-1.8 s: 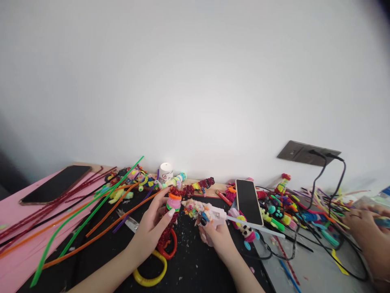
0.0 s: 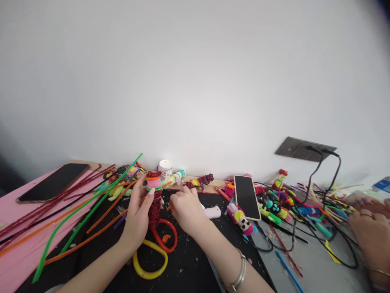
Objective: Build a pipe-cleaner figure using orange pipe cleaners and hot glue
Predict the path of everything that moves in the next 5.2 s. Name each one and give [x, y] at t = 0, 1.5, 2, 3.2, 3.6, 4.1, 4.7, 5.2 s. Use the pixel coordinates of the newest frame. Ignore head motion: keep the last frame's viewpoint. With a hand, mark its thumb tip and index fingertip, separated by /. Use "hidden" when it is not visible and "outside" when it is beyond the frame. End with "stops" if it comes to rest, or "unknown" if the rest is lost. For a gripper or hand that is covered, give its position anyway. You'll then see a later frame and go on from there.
dark red pipe-cleaner figure with pink, green and orange bands: [155, 198] [177, 222] [178, 223] [179, 223] [179, 222] [183, 223] stops
small orange pipe-cleaner piece: [171, 206] [193, 212] [193, 210] [192, 210] [194, 210] stops
left hand: [153, 190]/[146, 174] [176, 215]/[174, 194] [179, 213]/[177, 195] [181, 215]/[180, 196] [182, 216]/[181, 196] [184, 220]/[184, 199] stops
right hand: [174, 205]/[173, 207] [199, 216]/[196, 213] [198, 216]/[197, 210] [199, 215]/[196, 212] [198, 212]/[199, 204] [197, 213]/[193, 224] stops

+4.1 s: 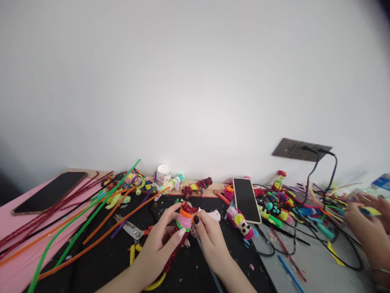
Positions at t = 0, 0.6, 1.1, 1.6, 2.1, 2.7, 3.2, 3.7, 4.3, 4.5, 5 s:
dark red pipe-cleaner figure with pink, green and orange bands: [181, 230] [181, 230] [181, 230] [182, 231] [181, 231] [175, 226] [164, 212] [161, 196] [171, 204] stops
white hot glue gun: [211, 216] [211, 216] [211, 216] [211, 216] [211, 216] [211, 216] [194, 219] [202, 206] [200, 215] stops
small orange pipe-cleaner piece: [194, 216] [194, 216] [195, 217] [195, 218] [195, 218] [188, 208] [176, 191] [163, 176] [177, 188] stops
left hand: [182, 226]/[182, 205] [182, 227]/[183, 206] [183, 228]/[184, 206] [184, 229]/[185, 206] [184, 229]/[185, 207] [176, 216]/[175, 197] [165, 201]/[168, 192] [164, 197]/[155, 180] [173, 211]/[164, 190] stops
right hand: [195, 219]/[192, 230] [197, 219]/[195, 232] [196, 220]/[193, 231] [196, 220]/[194, 232] [195, 220]/[194, 234] [205, 214]/[200, 226] [211, 229]/[200, 211] [204, 216]/[201, 205] [199, 224]/[197, 225] stops

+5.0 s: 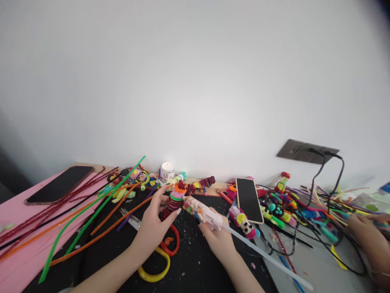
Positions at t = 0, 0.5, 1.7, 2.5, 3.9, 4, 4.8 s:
dark red pipe-cleaner figure with pink, green and orange bands: [174, 201] [160, 192] [168, 198] [179, 207] stops
white hot glue gun: [204, 212] [200, 208] [196, 205] stops
small orange pipe-cleaner piece: [181, 185] [162, 172] [174, 185] hidden hidden hidden hidden
small orange pipe-cleaner piece: [168, 241] [168, 241] [189, 210] [194, 201] [191, 204] stops
left hand: [176, 207]/[169, 186] [165, 191]/[153, 176] [172, 202]/[158, 179] [181, 216]/[171, 186] [180, 215]/[174, 189] stops
right hand: [203, 222]/[200, 224] [213, 221]/[203, 203] [194, 210]/[187, 213] [197, 203]/[197, 211] [192, 208]/[194, 213] [192, 208]/[191, 217] unknown

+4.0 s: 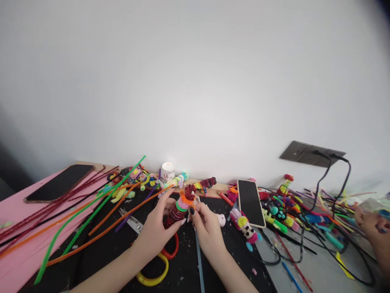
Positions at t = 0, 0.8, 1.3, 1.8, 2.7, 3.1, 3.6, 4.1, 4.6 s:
dark red pipe-cleaner figure with pink, green and orange bands: [179, 209] [179, 209] [179, 209] [179, 209] [179, 209] [176, 207] [175, 217] [179, 222] [178, 223]
small orange pipe-cleaner piece: hidden hidden hidden hidden hidden [173, 185] [177, 194] [181, 199] [179, 200]
small orange pipe-cleaner piece: [191, 205] [193, 206] [194, 206] [193, 206] [193, 204] [183, 183] [192, 199] [195, 208] [194, 209]
left hand: [180, 217]/[174, 190] [180, 217]/[176, 191] [179, 217]/[176, 191] [179, 217]/[176, 191] [178, 216]/[175, 191] [175, 205]/[172, 183] [171, 210]/[180, 192] [177, 216]/[184, 196] [176, 215]/[182, 196]

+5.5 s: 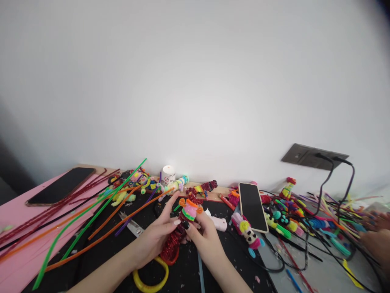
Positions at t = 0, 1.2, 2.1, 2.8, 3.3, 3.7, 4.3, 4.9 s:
dark red pipe-cleaner figure with pink, green and orange bands: [181, 225] [182, 234] stops
small orange pipe-cleaner piece: [182, 202] [175, 211] [175, 214] stops
small orange pipe-cleaner piece: [200, 210] [192, 210] [194, 213] [190, 212] [190, 213] [191, 213] [192, 210] [193, 214]
left hand: [181, 218]/[178, 193] [173, 216]/[171, 232] [173, 219]/[172, 235] [171, 216]/[169, 232] [172, 214]/[171, 230] [173, 217]/[170, 233] [171, 216]/[175, 222] [170, 217]/[168, 231]
right hand: [185, 222]/[181, 219] [185, 227]/[180, 214] [183, 235]/[183, 216] [182, 232]/[178, 216] [182, 233]/[179, 215] [181, 235]/[182, 216] [184, 230]/[182, 214] [181, 239]/[184, 217]

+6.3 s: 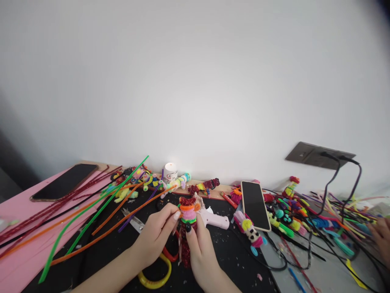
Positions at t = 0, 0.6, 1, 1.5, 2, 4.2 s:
left hand: [177, 213]/[179, 224] [176, 212]/[176, 222] [177, 213]/[178, 225] [177, 213]/[177, 225] [177, 214]/[177, 226] [179, 208]/[171, 228]

